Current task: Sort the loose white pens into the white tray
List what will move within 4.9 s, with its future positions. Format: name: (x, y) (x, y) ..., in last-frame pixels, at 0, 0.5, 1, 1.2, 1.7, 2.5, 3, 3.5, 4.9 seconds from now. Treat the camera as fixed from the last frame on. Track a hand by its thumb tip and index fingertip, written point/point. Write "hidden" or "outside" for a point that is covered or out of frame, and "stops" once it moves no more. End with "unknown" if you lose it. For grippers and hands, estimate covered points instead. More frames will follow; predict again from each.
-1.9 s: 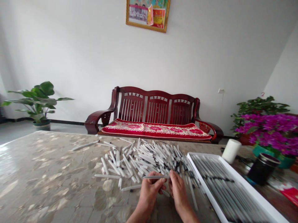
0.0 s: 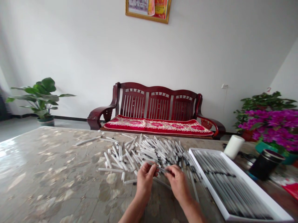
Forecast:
white pen: (156, 167) (162, 165) (189, 157) (205, 163) (247, 173) hidden hidden hidden hidden
left hand: (158, 164)/(156, 166) (159, 165)/(157, 164) (165, 172)/(162, 167) (161, 172)/(161, 167) (159, 170)/(159, 166) (153, 165)/(151, 163) (150, 164)/(149, 162) (152, 166)/(152, 163) (155, 161)/(156, 166)
right hand: (165, 171)/(164, 171) (166, 170)/(167, 164) (192, 155)/(191, 157) (210, 156)/(211, 160) (254, 180)/(248, 178) (199, 168)/(197, 168) (170, 170)/(167, 168) (173, 173)/(171, 173) (172, 172)/(171, 173)

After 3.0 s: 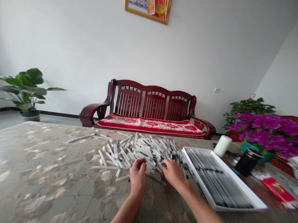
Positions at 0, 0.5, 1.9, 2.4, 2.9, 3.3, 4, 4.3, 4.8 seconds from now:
white pen: hidden hidden (149, 163) (158, 169) (155, 163) (155, 163) (150, 160) (149, 159) (155, 163)
left hand: (146, 162)/(145, 160) (147, 163)/(147, 161) (151, 159)/(151, 163) (159, 167)/(159, 169) (151, 162)/(150, 164) (154, 163)/(153, 165) (148, 162)/(147, 161) (147, 160)/(146, 161) (152, 160)/(148, 163)
right hand: (164, 167)/(161, 166) (167, 170)/(165, 171) (166, 169)/(165, 170) (168, 172)/(168, 175) (175, 159)/(169, 160) (173, 160)/(167, 159) (167, 166)/(163, 165) (158, 166)/(154, 166) (167, 163)/(164, 162)

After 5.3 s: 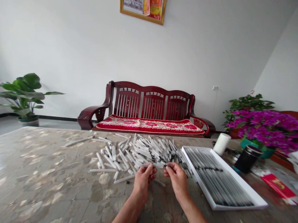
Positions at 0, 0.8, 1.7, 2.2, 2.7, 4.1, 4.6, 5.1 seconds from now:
white pen: (156, 165) (156, 164) (157, 166) (157, 168) (158, 169) (140, 163) (146, 164) (148, 164)
left hand: (154, 163)/(151, 165) (155, 165)/(153, 166) (158, 165)/(155, 167) (159, 167)/(156, 168) (159, 167)/(156, 169) (145, 160)/(143, 162) (151, 162)/(149, 165) (152, 162)/(150, 166)
right hand: (166, 166)/(166, 166) (166, 166)/(165, 167) (169, 167)/(167, 175) (168, 168)/(167, 175) (170, 167)/(168, 178) (164, 172)/(160, 169) (167, 167)/(165, 167) (168, 167)/(166, 166)

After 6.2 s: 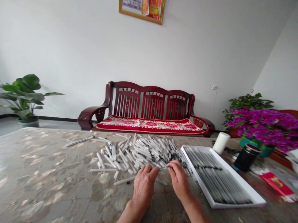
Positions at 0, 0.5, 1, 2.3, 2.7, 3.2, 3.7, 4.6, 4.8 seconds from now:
left hand: (156, 173)/(159, 170) (157, 178)/(159, 178) (161, 174)/(158, 163) (157, 174)/(160, 172) (153, 170)/(155, 178) (152, 170)/(153, 176) (152, 169)/(153, 175) (151, 169)/(153, 174) (152, 174)/(156, 172)
right hand: (170, 167)/(166, 168) (169, 172)/(167, 175) (163, 170)/(162, 172) (201, 176)/(203, 182) (182, 165)/(181, 167) (158, 163)/(157, 162) (158, 164)/(158, 162) (170, 165)/(170, 166) (165, 166)/(163, 165)

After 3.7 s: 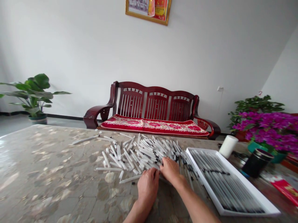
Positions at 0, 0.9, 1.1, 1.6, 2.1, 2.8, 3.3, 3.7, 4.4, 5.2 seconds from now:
white pen: hidden hidden hidden hidden (156, 162) (144, 161) (133, 161) (136, 161) (136, 162) (151, 163)
thin black pen refill: hidden hidden hidden hidden hidden (163, 171) (163, 191) stops
left hand: (157, 171)/(158, 177) (156, 170)/(158, 175) (157, 176)/(161, 174) (158, 181)/(160, 180) (154, 167)/(156, 164) (146, 160)/(146, 161) (135, 158)/(136, 160) (139, 158)/(139, 161) (138, 158)/(138, 162) (159, 162)/(156, 167)
right hand: (163, 165)/(163, 163) (175, 167)/(175, 168) (171, 168)/(168, 167) (173, 171)/(170, 170) (177, 166)/(172, 164) (174, 166)/(170, 165) (173, 167)/(169, 167) (173, 167)/(169, 168) (174, 167)/(170, 167) (165, 172)/(165, 170)

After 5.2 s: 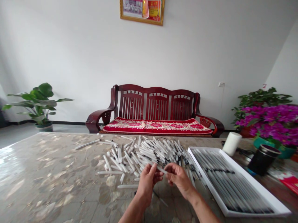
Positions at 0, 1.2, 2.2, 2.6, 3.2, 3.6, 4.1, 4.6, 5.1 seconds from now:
white pen: (151, 165) (155, 165) (157, 166) (157, 166) (158, 167) stops
right hand: (165, 174)/(165, 172) (202, 174)/(196, 174) (167, 166)/(168, 166) (166, 167)/(168, 166) (166, 169)/(166, 170) (167, 168)/(166, 174) (166, 167)/(168, 178) stops

